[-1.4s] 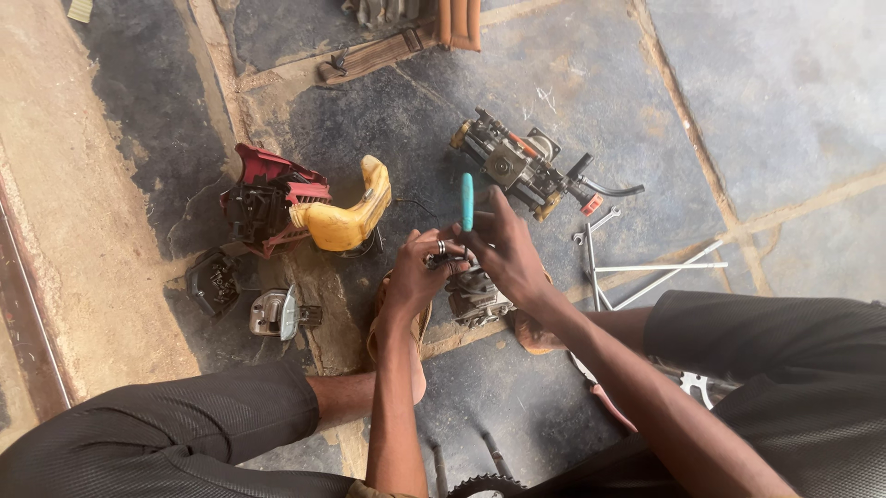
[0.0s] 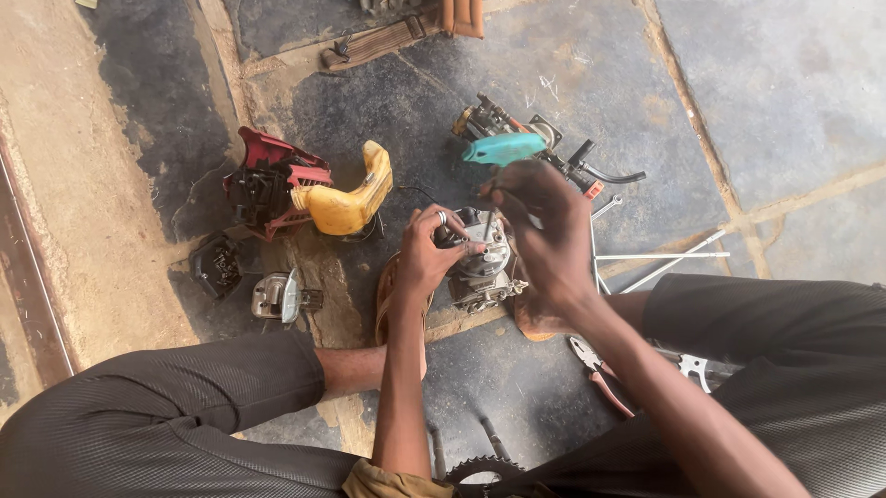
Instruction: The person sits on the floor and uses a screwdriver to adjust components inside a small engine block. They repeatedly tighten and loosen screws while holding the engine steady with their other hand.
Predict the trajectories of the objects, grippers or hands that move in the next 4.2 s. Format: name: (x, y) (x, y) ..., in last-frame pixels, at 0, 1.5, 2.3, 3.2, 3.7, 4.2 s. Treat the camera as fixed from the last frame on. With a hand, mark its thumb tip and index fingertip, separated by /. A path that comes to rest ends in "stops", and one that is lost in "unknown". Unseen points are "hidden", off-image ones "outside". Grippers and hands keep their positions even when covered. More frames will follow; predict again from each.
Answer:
teal T-handle screwdriver: (501, 158) (499, 320) (498, 315) (614, 247) (629, 248) (622, 247)
left hand: (483, 251)/(463, 237) (214, 248)/(212, 244) (162, 278)/(176, 275) (379, 156)/(396, 160) (484, 281)/(499, 229) (483, 282)/(489, 232)
right hand: (495, 201)/(496, 187) (543, 351)/(526, 324) (540, 343)/(523, 315) (638, 289)/(637, 265) (654, 292)/(653, 264) (646, 289)/(649, 259)

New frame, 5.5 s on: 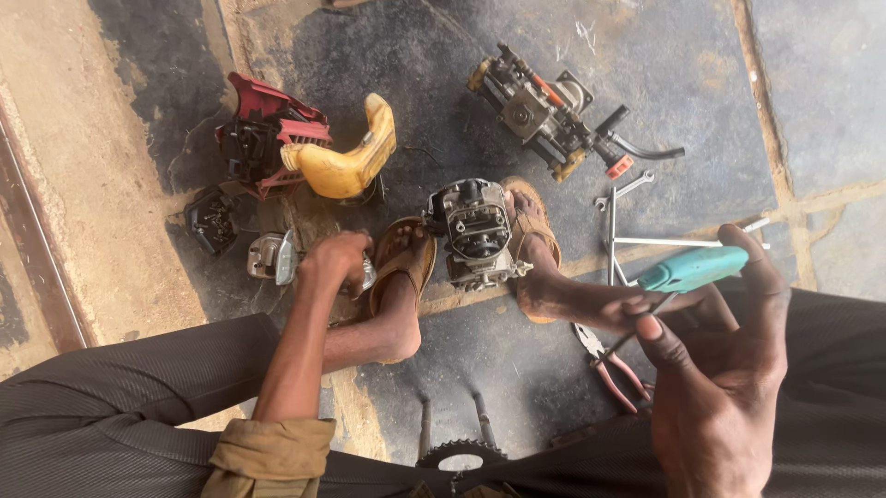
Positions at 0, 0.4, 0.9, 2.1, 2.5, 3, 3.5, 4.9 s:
teal T-handle screwdriver: (685, 278) (661, 254) (670, 254) (639, 250) (624, 241) (634, 263) (571, 272) (603, 260)
small metal engine block: (473, 235) (473, 235) (473, 235) (483, 216) (475, 206) (459, 179) (450, 163) (473, 181)
silver valve cover: (361, 274) (354, 286) (346, 298) stops
left hand: (356, 292)/(364, 242) (352, 288)/(359, 266) (452, 250)/(452, 228) (479, 246)/(478, 235) (480, 247)/(477, 240) (454, 239)/(473, 237) (467, 241)/(475, 230) (477, 232)/(481, 228)
right hand: (645, 321)/(734, 231) (633, 310)/(706, 231) (641, 302)/(727, 226) (621, 297)/(693, 225) (607, 285)/(677, 225) (591, 263)/(615, 237) (560, 275)/(555, 261) (579, 262)/(577, 249)

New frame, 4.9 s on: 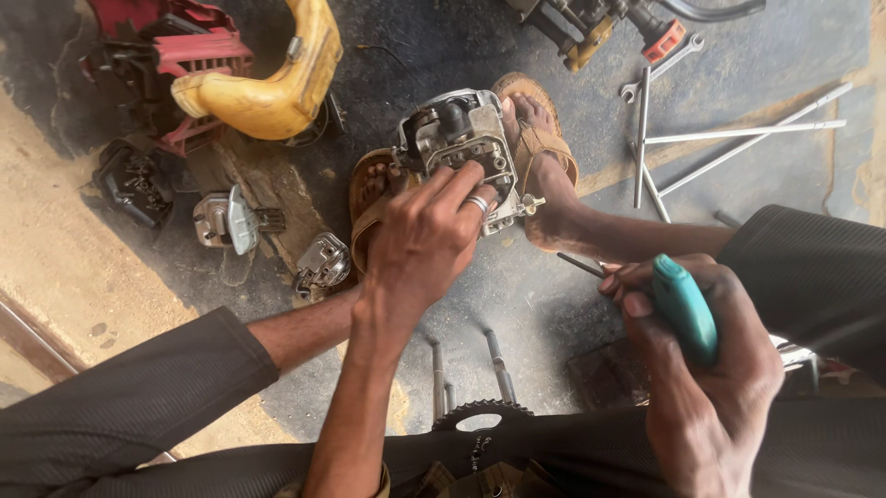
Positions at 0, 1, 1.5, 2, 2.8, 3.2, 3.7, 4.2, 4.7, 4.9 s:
teal T-handle screwdriver: (678, 307) (652, 307) (531, 247) (531, 230) (520, 216) (525, 216) (528, 216) (544, 209) (587, 214) (536, 230)
small metal engine block: (462, 159) (460, 173) (448, 188) (447, 191) (446, 191) (446, 188) (449, 189) (450, 192) (448, 186) (448, 183)
left hand: (470, 207)/(475, 200) (463, 202)/(472, 196) (472, 202)/(482, 189) (468, 236)/(471, 216) (472, 230)/(471, 212) (471, 226)/(470, 211) (463, 235)/(467, 219) (460, 244)/(461, 228) (471, 242)/(477, 217) (473, 250)/(480, 235)
right hand: (638, 305)/(635, 284) (620, 292)/(628, 257) (507, 230)/(511, 204) (497, 228)/(497, 203) (503, 225)/(494, 209) (507, 226)/(499, 212) (507, 227)/(499, 212) (523, 209)/(517, 195) (550, 186)/(554, 184) (513, 231)/(516, 221)

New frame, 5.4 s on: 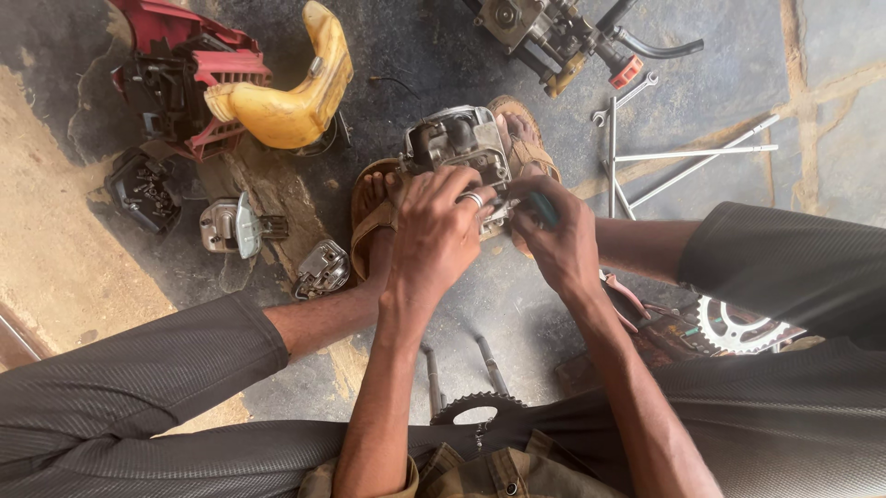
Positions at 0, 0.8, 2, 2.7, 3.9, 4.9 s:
teal T-handle screwdriver: (541, 208) (524, 192) hidden (532, 180) (521, 206) (500, 229)
small metal engine block: (460, 163) (450, 147) (451, 143) (453, 131) (457, 113) (452, 115)
left hand: (479, 211)/(484, 196) (473, 166)/(471, 150) (470, 187)/(477, 161) (479, 196)/(479, 182) (468, 148)/(476, 123) (473, 147)/(477, 130)
right hand: (514, 212)/(509, 189) (501, 177)/(503, 161) (502, 178)/(500, 166) (510, 179)/(512, 156) (494, 192)/(500, 171) (472, 218)/(504, 151)

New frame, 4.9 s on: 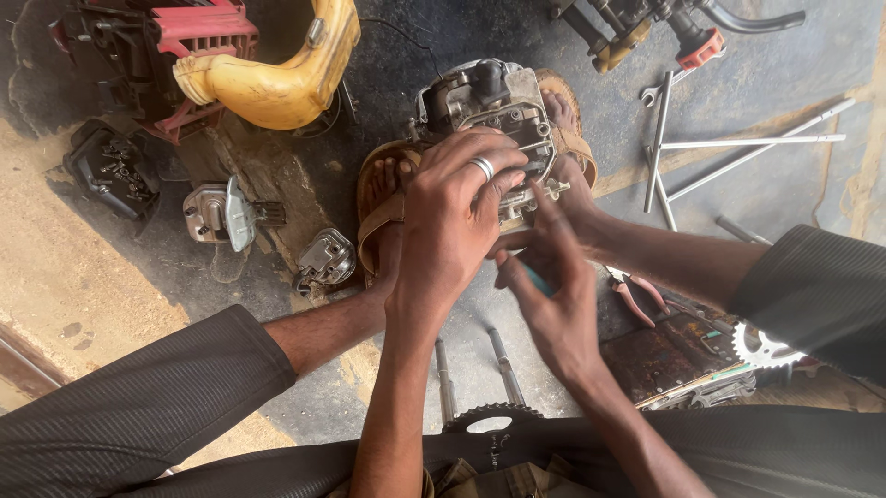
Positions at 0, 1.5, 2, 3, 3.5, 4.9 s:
teal T-handle screwdriver: (533, 275) (549, 253) (566, 231) hidden hidden hidden
left hand: (511, 179)/(519, 160) (502, 187)/(517, 167) (492, 205)/(511, 178) (480, 213)/(492, 192) (495, 212)/(495, 198) (512, 210)/(518, 184)
right hand: (501, 260)/(545, 180) (523, 232)/(560, 177) (540, 204)/(550, 171) (541, 204)/(547, 183) (543, 204)/(544, 181) (538, 217)/(540, 179)

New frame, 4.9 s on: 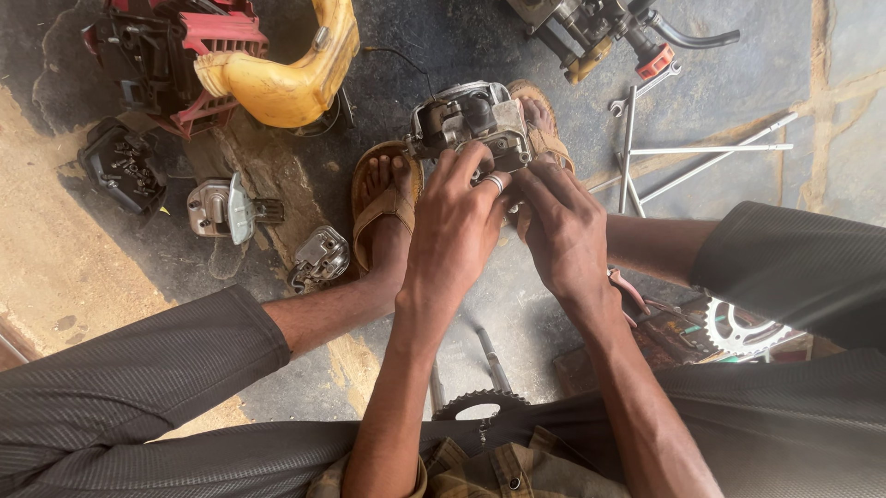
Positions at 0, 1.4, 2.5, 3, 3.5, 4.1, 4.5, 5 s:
small metal engine block: (471, 144) (492, 152) (485, 147) (482, 140) stops
left hand: (497, 202)/(501, 178) (506, 150)/(493, 153) (507, 161)/(505, 140) (496, 154)/(494, 140) (498, 151)/(492, 139) (501, 155)/(494, 142) (501, 155)/(495, 142) (493, 153)/(490, 142)
right hand: (520, 206)/(520, 169) (488, 210)/(482, 216) (491, 209)/(509, 205) (477, 206)/(502, 206) (500, 204)/(505, 210) (500, 198)/(493, 208) (483, 200)/(500, 204) (470, 212)/(503, 203)

